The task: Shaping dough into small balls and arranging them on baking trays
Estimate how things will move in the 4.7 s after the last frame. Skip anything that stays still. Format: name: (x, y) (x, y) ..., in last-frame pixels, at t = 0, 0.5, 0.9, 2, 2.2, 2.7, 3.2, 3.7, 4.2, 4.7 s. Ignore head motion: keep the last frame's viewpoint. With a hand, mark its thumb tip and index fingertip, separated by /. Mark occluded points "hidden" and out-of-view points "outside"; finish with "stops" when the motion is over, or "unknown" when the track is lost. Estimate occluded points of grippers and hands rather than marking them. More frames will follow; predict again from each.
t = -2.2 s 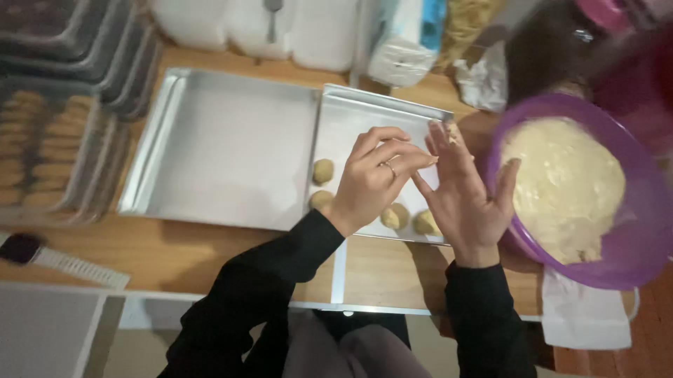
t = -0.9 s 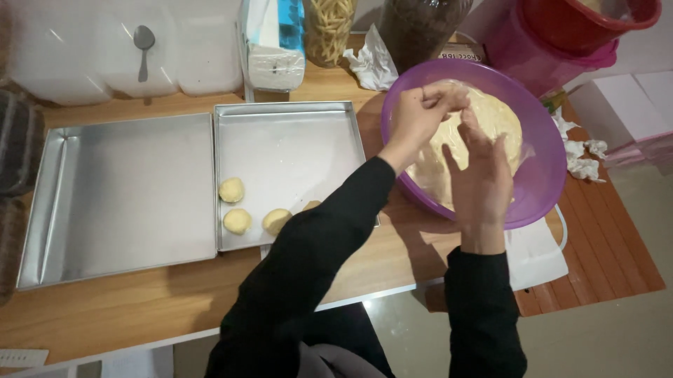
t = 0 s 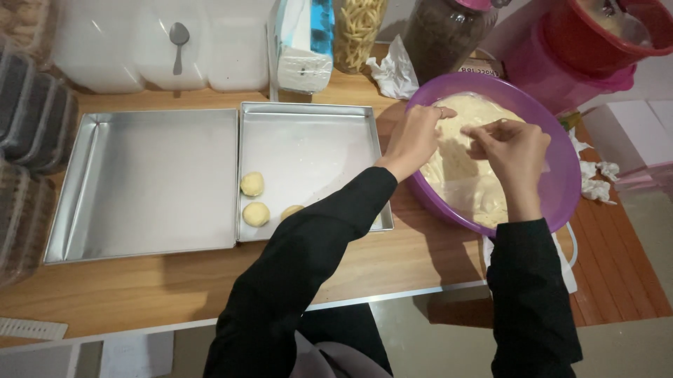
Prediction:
left hand: (437, 131)/(454, 120) (452, 126)/(444, 131) (457, 121)/(465, 104) (442, 125)/(480, 108) (493, 144)/(503, 127) (442, 125)/(458, 119) (450, 148)/(458, 114) (457, 140)/(453, 141) (453, 119)/(449, 125) (459, 102)/(450, 111)
right hand: (466, 129)/(473, 129) (462, 130)/(470, 140) (478, 151)/(471, 107) (474, 139)/(468, 129) (479, 148)/(456, 136) (494, 138)/(487, 122) (460, 145)/(440, 125) (447, 146)/(449, 133) (469, 121)/(460, 121) (466, 109)/(457, 118)

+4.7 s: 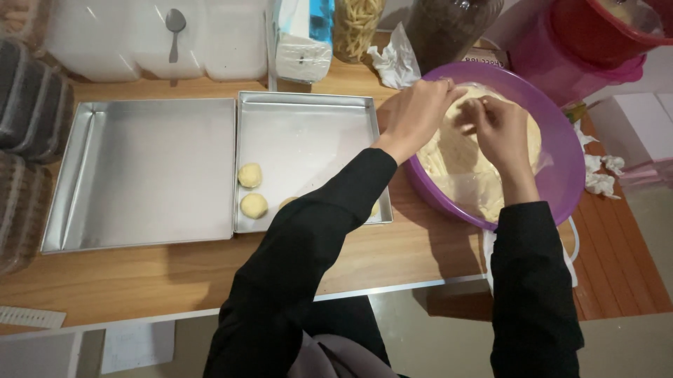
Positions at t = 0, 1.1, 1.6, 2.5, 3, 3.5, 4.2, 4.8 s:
left hand: (462, 92)/(452, 102) (434, 115)/(448, 96) (408, 105)/(429, 112) (382, 69)/(390, 83) (472, 106)/(481, 122) (435, 123)/(444, 124) (477, 125)/(462, 123) (469, 122)/(465, 114)
right hand: (469, 100)/(460, 109) (488, 105)/(485, 107) (512, 130)/(473, 85) (515, 117)/(504, 93) (479, 109)/(492, 74) (535, 126)/(524, 101) (510, 140)/(517, 128) (564, 174)/(552, 149)

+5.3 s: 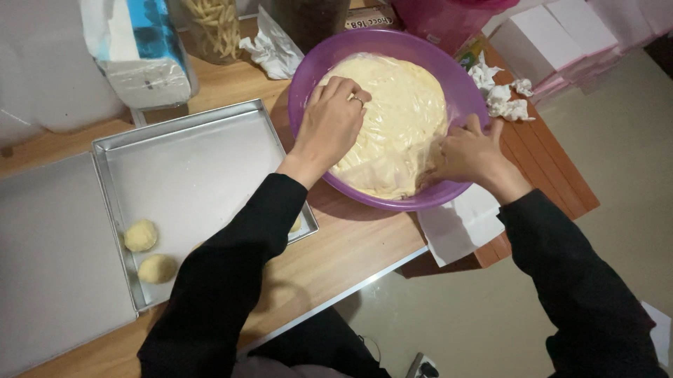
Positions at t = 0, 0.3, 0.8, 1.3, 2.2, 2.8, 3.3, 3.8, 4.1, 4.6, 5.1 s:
left hand: (361, 110)/(366, 102) (361, 114)/(358, 116) (357, 113)/(358, 116) (349, 111)/(352, 114) (348, 111)/(354, 112) (343, 110)/(354, 111) (356, 116)/(362, 109) (349, 114)/(352, 114) (348, 115)/(353, 116) (357, 113)/(355, 110) (359, 108)/(351, 107)
right hand: (421, 186)/(443, 161) (426, 180)/(443, 165) (434, 178)/(446, 150) (423, 172)/(442, 163) (434, 182)/(430, 167) (439, 171)/(446, 153) (454, 167)/(488, 165) (441, 136)/(440, 143) (432, 178)/(455, 155) (436, 174)/(454, 182) (435, 170)/(435, 192)

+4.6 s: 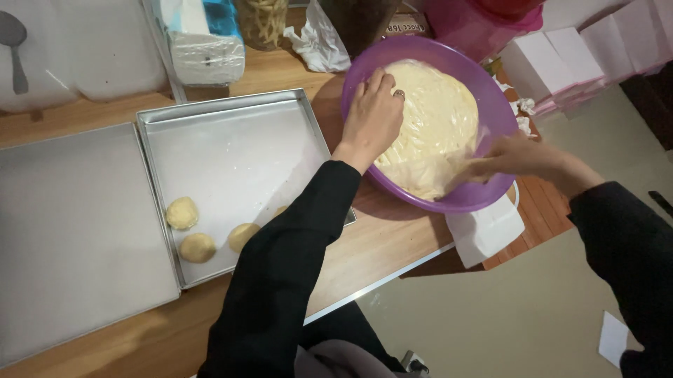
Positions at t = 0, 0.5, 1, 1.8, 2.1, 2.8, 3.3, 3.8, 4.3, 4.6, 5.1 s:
small piece of yellow dough: hidden hidden hidden (468, 154) (453, 154) (474, 147) (465, 179) (463, 161) (471, 173) (478, 172) (482, 159)
left hand: (398, 107)/(395, 103) (403, 101)/(393, 100) (407, 103)/(391, 97) (409, 101)/(392, 96) (405, 104)/(390, 97) (405, 103)/(393, 92) (397, 101)/(389, 98) (399, 103)/(392, 94) (391, 98)/(394, 83) (392, 98)/(395, 87) (391, 99)/(390, 95)
right hand: (466, 171)/(480, 181) (474, 166)/(470, 186) (463, 175)/(477, 164) (476, 164)/(473, 171) (476, 144)/(460, 137) (488, 188)/(475, 185) (466, 191)/(491, 186) (462, 183)/(454, 171) (506, 179)/(484, 173) (475, 198)/(480, 167) (472, 182)/(469, 164)

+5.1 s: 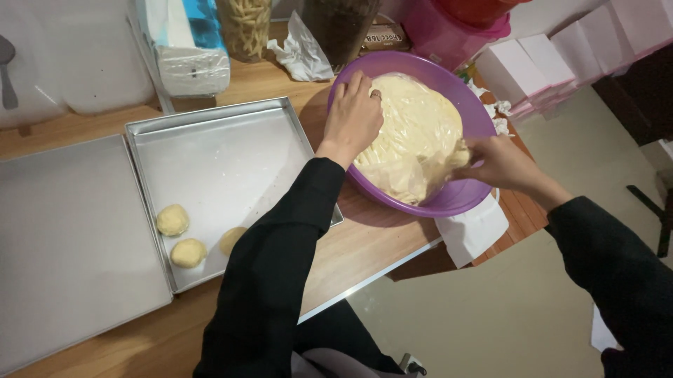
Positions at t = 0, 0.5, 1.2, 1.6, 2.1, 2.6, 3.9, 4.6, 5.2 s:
small piece of yellow dough: (460, 156) (495, 122) (458, 96) (243, 183) (238, 180) (263, 166) (217, 169) (228, 190) (268, 210)
left hand: (371, 104)/(370, 100) (380, 109)/(376, 92) (356, 71)/(404, 90) (183, 135)/(252, 123) (162, 193)/(177, 151) (235, 215)/(229, 185) (273, 211)/(267, 176) (245, 206)/(246, 172) (245, 217)/(264, 194)
right hand: (451, 179)/(448, 162) (471, 139)/(491, 119) (423, 132)/(440, 82) (244, 222)/(236, 193) (229, 203)/(228, 174) (266, 175)/(246, 159) (296, 140)/(214, 175) (302, 161)/(229, 154) (321, 143)/(266, 201)

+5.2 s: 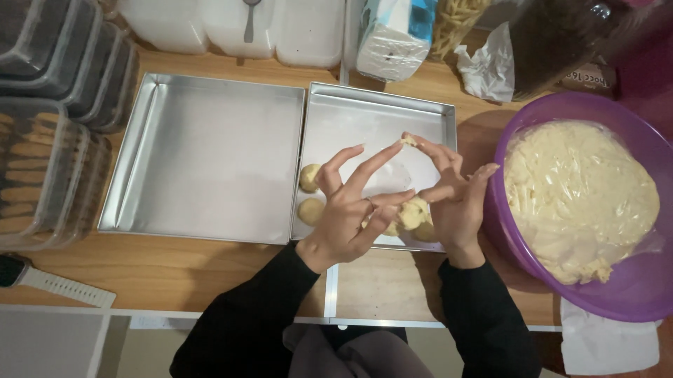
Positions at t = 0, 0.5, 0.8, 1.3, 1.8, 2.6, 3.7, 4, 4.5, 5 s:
small piece of yellow dough: (412, 212) (399, 215) (399, 198) (394, 186) (399, 177) (403, 149) (407, 240) (410, 211) (391, 196) (410, 198)
left hand: (393, 210)/(416, 196) (398, 204)/(418, 200) (376, 184)/(412, 177) (398, 216)/(417, 194) (399, 204)/(424, 174) (401, 197)/(414, 159) (397, 220)/(428, 193) (393, 214)/(425, 199) (410, 215)/(424, 175) (406, 213)/(423, 175)
right hand: (501, 172)/(417, 203) (482, 172)/(406, 143) (483, 173)/(404, 189) (483, 181)/(401, 193) (496, 171)/(423, 180) (486, 154)/(419, 148) (483, 190)/(400, 164) (491, 183)/(422, 130) (458, 210)/(409, 150) (473, 190)/(450, 126)

